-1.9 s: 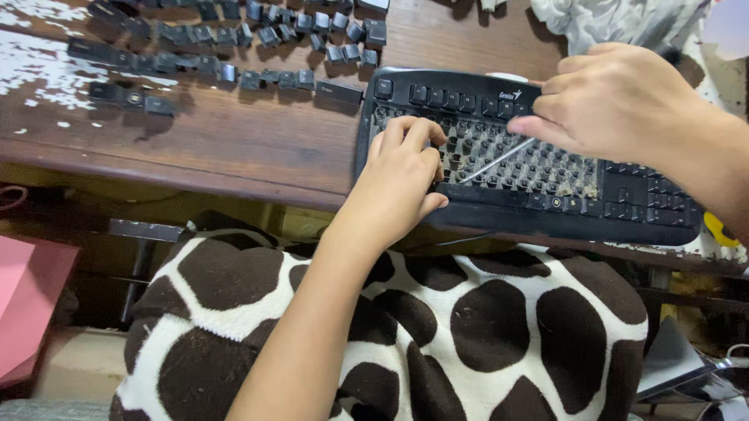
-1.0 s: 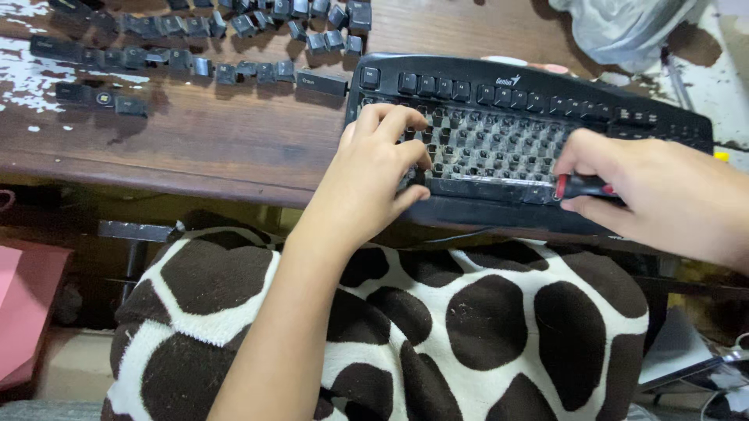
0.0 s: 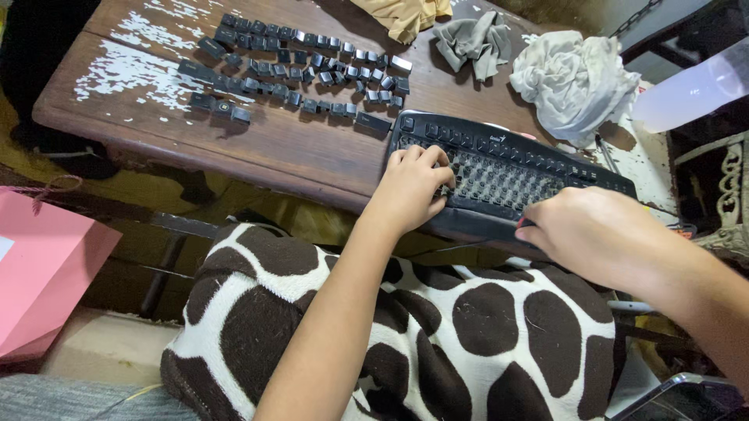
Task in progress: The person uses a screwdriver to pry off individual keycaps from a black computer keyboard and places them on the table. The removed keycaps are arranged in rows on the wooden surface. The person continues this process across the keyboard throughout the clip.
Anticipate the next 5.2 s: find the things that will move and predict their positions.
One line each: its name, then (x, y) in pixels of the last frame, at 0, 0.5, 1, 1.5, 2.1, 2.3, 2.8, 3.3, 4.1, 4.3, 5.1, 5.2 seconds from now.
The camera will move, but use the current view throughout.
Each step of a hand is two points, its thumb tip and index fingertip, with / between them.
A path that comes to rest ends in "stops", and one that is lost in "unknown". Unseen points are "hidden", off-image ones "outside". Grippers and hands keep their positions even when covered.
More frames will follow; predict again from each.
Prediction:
screwdriver with red and black handle: (522, 223) (538, 207) (505, 233) (482, 275) (476, 274) (464, 264) (515, 254) (510, 221) (512, 227) (524, 225) (525, 246) (525, 245)
long black spacebar keycap: (474, 206) (474, 206) (474, 206) (474, 206) (474, 206) (479, 222) (479, 183) (347, 108) (309, 99) (318, 94) (325, 95) (325, 95)
left hand: (441, 201)/(446, 187) (441, 204)/(448, 194) (443, 206)/(447, 195) (444, 209)/(446, 194) (447, 204)/(447, 181) (449, 201)/(453, 185) (446, 182)/(444, 176) (317, 84)/(318, 81) (288, 85)/(288, 82) (303, 81)/(304, 72) (482, 215)/(486, 207) (486, 212)/(490, 203)
right hand: (521, 238)/(543, 238) (509, 203)/(553, 211) (517, 246)/(531, 254) (470, 282)/(479, 260) (475, 264)/(455, 273) (450, 262)/(446, 269) (499, 248)/(490, 249) (497, 217)/(492, 216) (498, 222)/(490, 219) (515, 221)/(508, 214) (519, 258)/(521, 236) (517, 257)/(519, 236)

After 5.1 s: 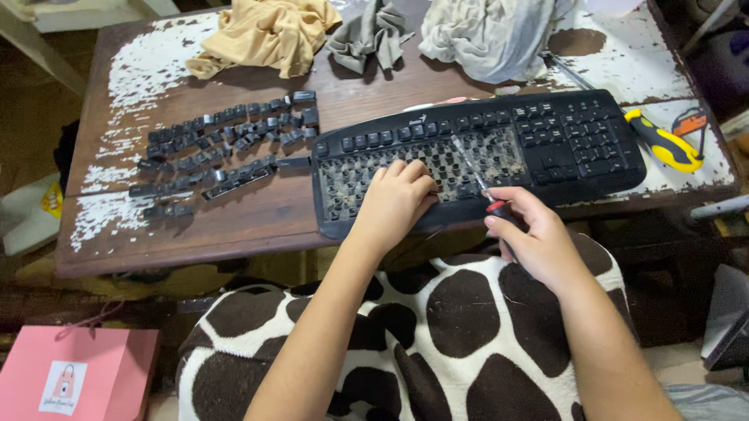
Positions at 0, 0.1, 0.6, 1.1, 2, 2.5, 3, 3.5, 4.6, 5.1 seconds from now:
screwdriver with red and black handle: (495, 206) (495, 204) (500, 204) (501, 203) (504, 199) (531, 196) (536, 199) (528, 175) (529, 187) (530, 148)
left hand: (431, 199)/(430, 190) (430, 196)/(428, 186) (414, 193)/(410, 182) (427, 197)/(423, 193) (250, 192)/(242, 186) (338, 198)/(331, 181) (453, 201)/(452, 176) (453, 199)/(448, 178) stops
right hand: (491, 222)/(488, 196) (489, 221)/(486, 197) (495, 221)/(493, 195) (494, 219)/(492, 194) (492, 215)/(506, 200) (534, 209)/(535, 198) (541, 198)/(546, 208) (536, 162)/(512, 168) (525, 202)/(522, 195) (538, 168)/(539, 150)

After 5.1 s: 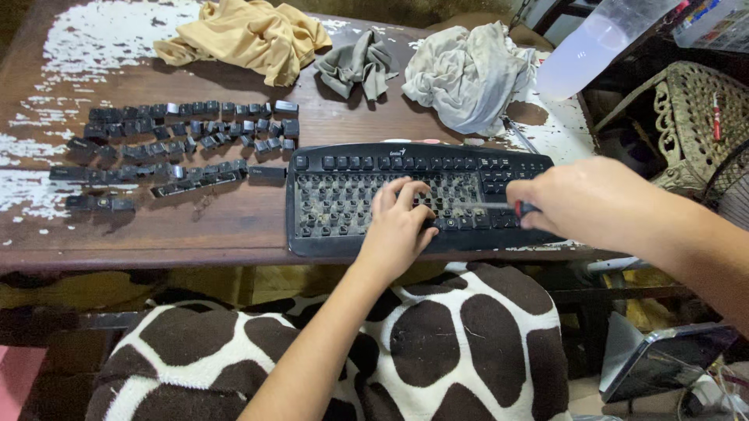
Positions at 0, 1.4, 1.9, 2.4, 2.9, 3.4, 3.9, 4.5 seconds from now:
screwdriver with red and black handle: (517, 208) (472, 216) (514, 222) (514, 243) (518, 233) (478, 242) (492, 233) (486, 236)
small black keycap: (438, 223) (438, 223) (438, 223) (438, 223) (439, 213) (290, 168) (220, 191) (222, 192)
left hand: (433, 234)/(428, 220) (429, 228)/(425, 215) (432, 228)/(426, 215) (434, 225)/(425, 210) (435, 220)/(427, 207) (298, 178)/(290, 159) (228, 202)/(221, 186) (231, 205)/(225, 182)
right hand: (524, 227)/(523, 211) (509, 244)/(506, 229) (520, 236)/(508, 218) (514, 253)/(505, 239) (517, 248)/(512, 227) (478, 251)/(479, 229) (487, 242)/(486, 223) (482, 245)/(481, 226)

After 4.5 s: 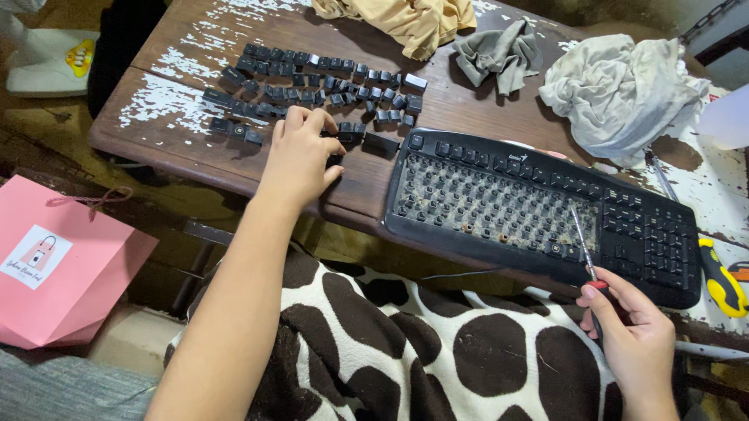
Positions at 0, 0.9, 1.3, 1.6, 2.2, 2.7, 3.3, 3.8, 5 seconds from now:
screwdriver with red and black handle: (597, 284) (601, 290) (603, 295) (603, 297) (681, 306) (674, 289) (632, 279) (624, 324) (621, 323)
long black spacebar keycap: hidden (332, 140) (323, 142) (312, 142) (297, 136) (284, 130) stops
left hand: (339, 175)/(341, 152) (325, 144)/(333, 119) (316, 149)/(313, 136) (305, 149)/(301, 143) (364, 162)/(364, 150) (545, 263)/(558, 236) (550, 258)/(552, 242) stops
right hand: (590, 292)/(592, 271) (590, 298)/(598, 287) (592, 303)/(600, 295) (593, 304)/(600, 299) (673, 323)/(683, 309) (672, 310)/(679, 289) (663, 307)/(665, 297) (619, 343)/(635, 329) (614, 338)/(629, 326)

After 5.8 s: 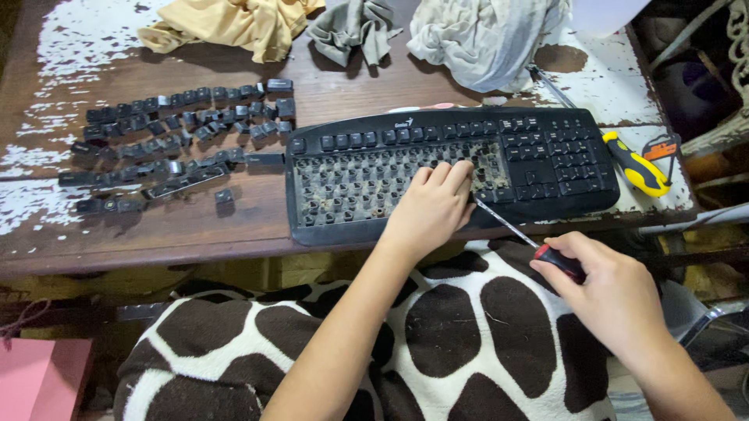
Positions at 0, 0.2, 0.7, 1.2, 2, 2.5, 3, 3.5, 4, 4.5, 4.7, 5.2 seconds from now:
screwdriver with red and black handle: (542, 251) (538, 248) (550, 241) (531, 228) (563, 208) (566, 204) (553, 206) (551, 243) (554, 239) (551, 247) (551, 247) (523, 240)
small black keycap with Windows logo: (470, 198) (470, 198) (375, 179) (276, 158) (235, 190) stops
small black keycap: (488, 196) (488, 196) (488, 196) (488, 196) (488, 196) (488, 196) (488, 196) (488, 196) (477, 191) (475, 188) (474, 187) (338, 135)
left hand: (469, 207)/(463, 183) (472, 208)/(463, 183) (465, 204)/(457, 188) (283, 167)/(278, 156) (335, 187)/(332, 167) (472, 209)/(467, 191) (471, 206)/(467, 189) (474, 208)/(469, 191) (475, 205)/(469, 190) (477, 203)/(479, 186) (480, 205)/(467, 189) (337, 156)/(320, 152)
right hand: (537, 266)/(551, 246) (533, 263)/(549, 241) (544, 255)/(555, 239) (522, 240)/(530, 229) (567, 224)/(569, 200) (585, 220)/(589, 210) (572, 223)/(572, 213) (557, 259)/(553, 245) (559, 257)/(559, 235) (557, 261)/(556, 239) (557, 251)/(546, 249) (532, 254)/(522, 243)

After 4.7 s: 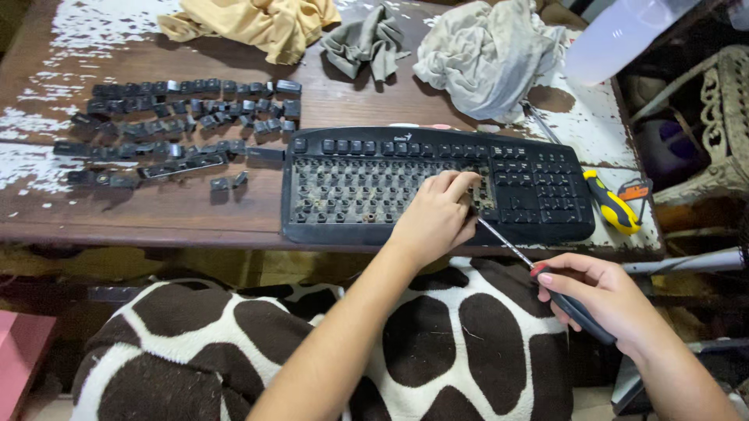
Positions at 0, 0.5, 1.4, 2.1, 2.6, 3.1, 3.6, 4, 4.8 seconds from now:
screwdriver with red and black handle: (537, 270) (512, 260) (501, 241) (594, 249) (588, 243) (567, 252) (588, 247) (579, 231) (571, 246)
small black keycap: (470, 206) (349, 142) hidden (274, 189) stops
left hand: (475, 222)/(464, 207) (347, 160)/(331, 155) (268, 183)/(261, 167) (475, 233)/(487, 204) (512, 238)/(516, 217) (512, 232)/(513, 216) (513, 238)/(511, 221) (512, 243)/(510, 225) (503, 246)/(506, 225)
right hand: (543, 274)/(533, 272) (520, 274)/(510, 263) (515, 256)/(505, 238) (601, 262)/(597, 245) (614, 260)/(615, 260) (593, 284)/(595, 268) (600, 262)/(597, 253) (596, 245)/(597, 233) (571, 254)/(581, 255)

